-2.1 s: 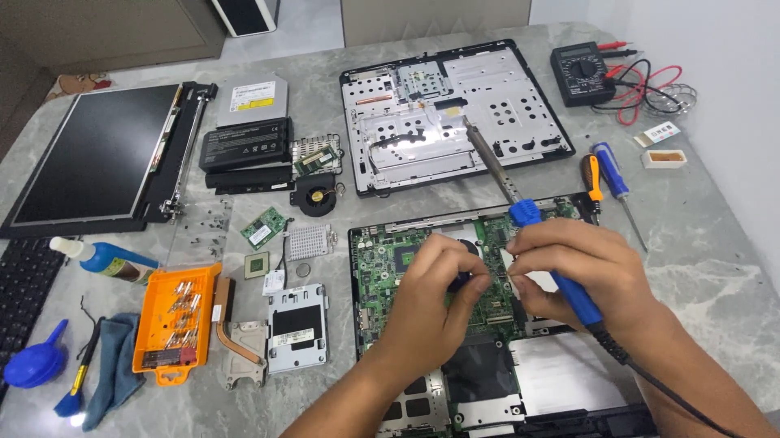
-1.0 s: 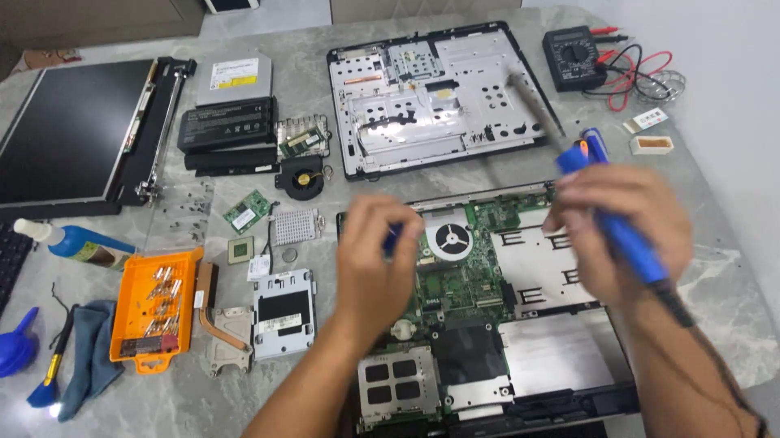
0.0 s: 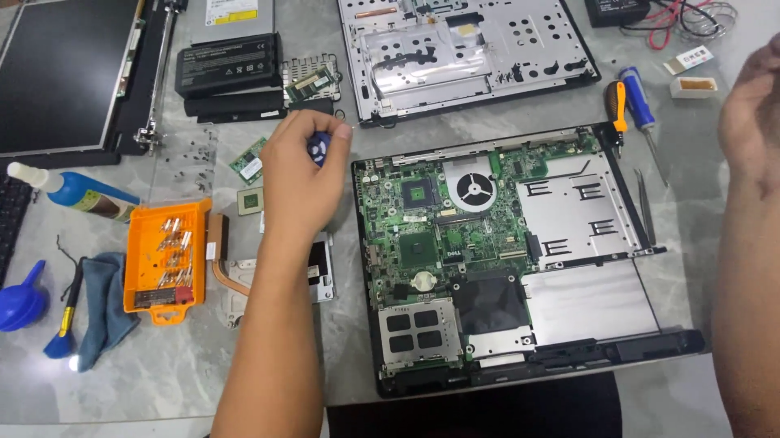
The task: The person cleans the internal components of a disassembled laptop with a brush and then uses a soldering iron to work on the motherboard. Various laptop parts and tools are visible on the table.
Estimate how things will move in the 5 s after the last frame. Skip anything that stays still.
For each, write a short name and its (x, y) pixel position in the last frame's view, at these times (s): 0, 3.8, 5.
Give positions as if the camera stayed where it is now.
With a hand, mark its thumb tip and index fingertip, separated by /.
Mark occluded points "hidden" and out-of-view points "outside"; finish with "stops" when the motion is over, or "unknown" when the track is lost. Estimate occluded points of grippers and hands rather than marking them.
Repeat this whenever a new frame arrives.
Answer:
small blue spool of solder wire: (318, 147) (397, 200) (343, 211)
left hand: (343, 128)/(344, 140) (431, 200)/(427, 206) (370, 204)/(368, 211)

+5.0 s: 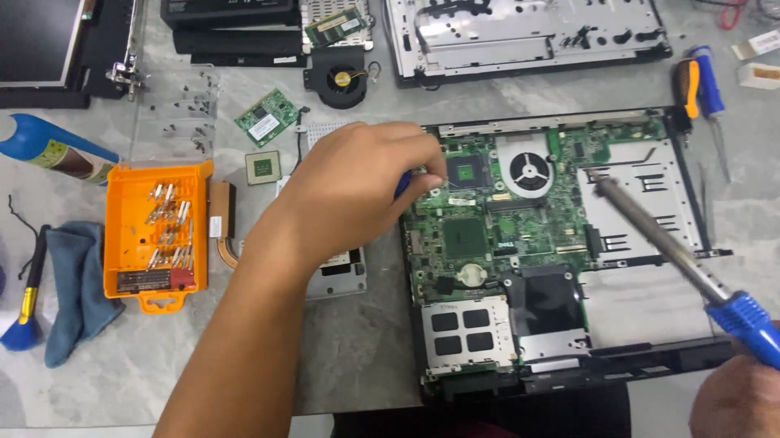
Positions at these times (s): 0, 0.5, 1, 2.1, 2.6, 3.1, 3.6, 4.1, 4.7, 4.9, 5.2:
blue-handled soldering iron: hidden (650, 320) (658, 329) hidden hidden (690, 321) (659, 314) outside outside outside outside
small blue spool of solder wire: (402, 185) (423, 194) hidden (464, 205) (462, 205) (493, 225) (495, 225) (483, 227) (450, 207) (446, 205) (443, 206)
left hand: (437, 178)/(432, 186) (436, 187)/(430, 197) (467, 215)/(495, 208) (479, 189)/(481, 188) (482, 189)/(478, 189) (502, 208)/(500, 210) (506, 211)/(501, 215) (507, 219)/(502, 213) (480, 204)/(474, 200) (477, 199)/(472, 196) (471, 197)/(467, 193)

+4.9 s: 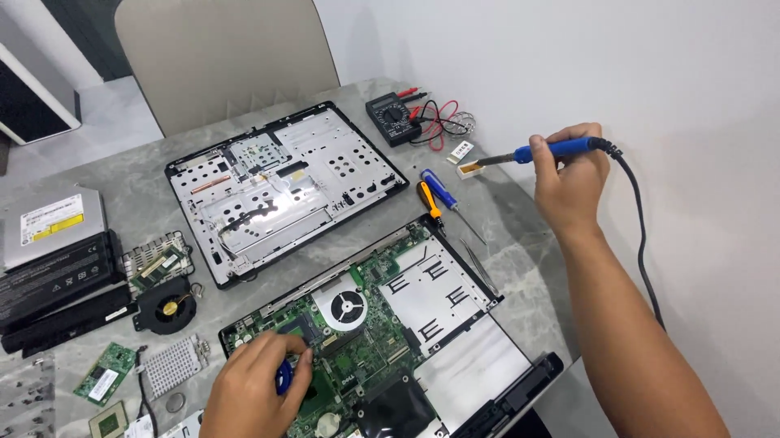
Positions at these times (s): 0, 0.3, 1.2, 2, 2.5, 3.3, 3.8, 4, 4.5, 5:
blue-handled soldering iron: (526, 153) (521, 151) (518, 150) (663, 166) outside outside (606, 284) (504, 331) (490, 354) (497, 356)
small blue spool of solder wire: (283, 376) (281, 378) (279, 376) (278, 377) (280, 373) (278, 374) (269, 382) (279, 402) (290, 399) (288, 399)
left hand: (308, 357)/(304, 356) (303, 357)/(299, 356) (301, 358)/(298, 358) (302, 352)/(303, 357) (303, 352)/(304, 356) (304, 349)/(304, 356) (289, 364)/(288, 361) (297, 378)/(296, 380) (310, 369)/(306, 368) (310, 368)/(303, 371)
right hand: (538, 137)/(554, 144) (531, 133)/(548, 139) (527, 128)/(544, 135) (755, 138)/(748, 163) outside outside (716, 313)/(718, 284) (561, 367)/(588, 336) (520, 367)/(512, 364) (536, 368)/(531, 346)

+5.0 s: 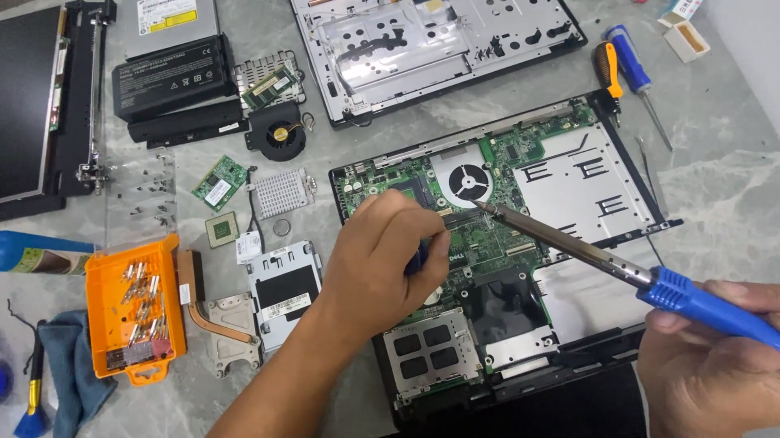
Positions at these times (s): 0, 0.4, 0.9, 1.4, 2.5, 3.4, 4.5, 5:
blue-handled soldering iron: (667, 290) (666, 290) (664, 291) (664, 289) outside outside outside outside
small blue spool of solder wire: (416, 259) (415, 260) (415, 261) (415, 262) (686, 173) (731, 171) (716, 165) outside
left hand: (446, 234)/(438, 234) (445, 235)/(439, 235) (445, 234)/(438, 235) (446, 239)/(440, 236) (708, 175)/(699, 177) (764, 176)/(742, 181) (751, 167)/(733, 174) outside
right hand: (752, 322)/(717, 293) (725, 307)/(714, 293) (730, 303)/(713, 294) (755, 335)/(710, 298) outside outside outside outside

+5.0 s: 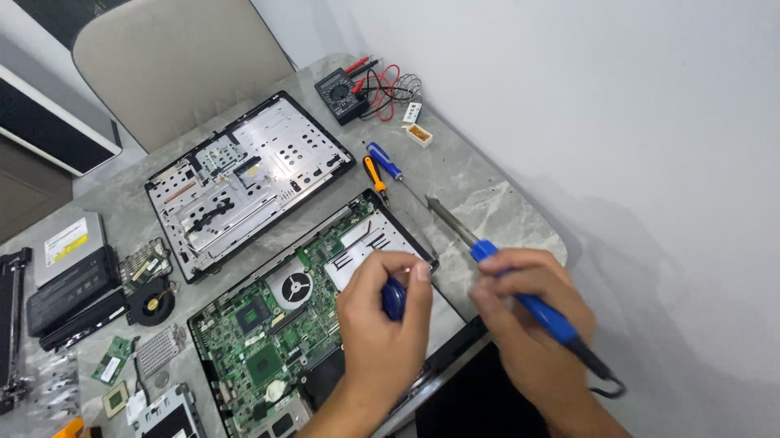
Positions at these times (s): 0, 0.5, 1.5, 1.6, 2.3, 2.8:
blue-handled soldering iron: (485, 253) (435, 281) (444, 281) (446, 280) (496, 227) (476, 203)
small blue spool of solder wire: (394, 299) (381, 372) (389, 387) (388, 385) (365, 381) (288, 403)
left hand: (419, 264)/(422, 275) (401, 335)/(412, 339) (412, 344)/(413, 342) (411, 344)/(413, 341) (386, 347)/(391, 340) (312, 369)/(315, 362)
right hand: (479, 287)/(491, 298) (440, 317)/(433, 307) (445, 322)/(447, 314) (445, 322)/(449, 308) (487, 261)/(485, 259) (486, 230)/(476, 220)

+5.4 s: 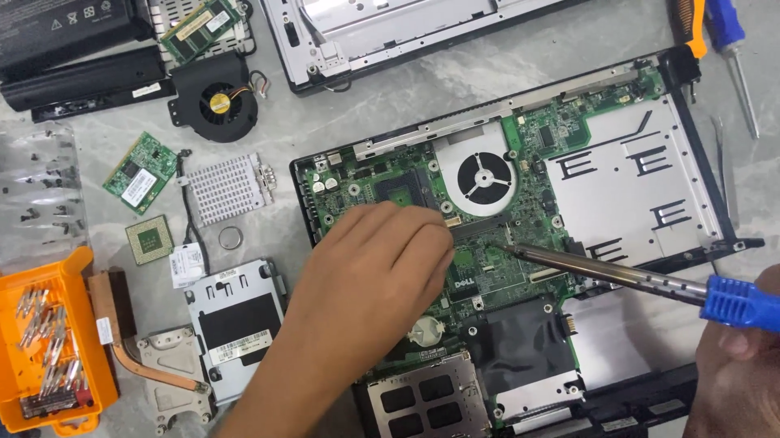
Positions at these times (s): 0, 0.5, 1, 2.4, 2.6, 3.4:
blue-handled soldering iron: (731, 303) (712, 307) (697, 310) (693, 305) (689, 305) (686, 306)
left hand: (447, 244)/(437, 250) (441, 238)/(437, 251) (433, 242)/(435, 254) (431, 241)/(434, 256) (432, 241)/(435, 256) (441, 243)/(438, 257)
right hand: (733, 339)/(742, 365) (712, 286)/(758, 310) (770, 325)/outside (751, 304)/(748, 337) (735, 299)/(727, 332) (735, 326)/(712, 342)

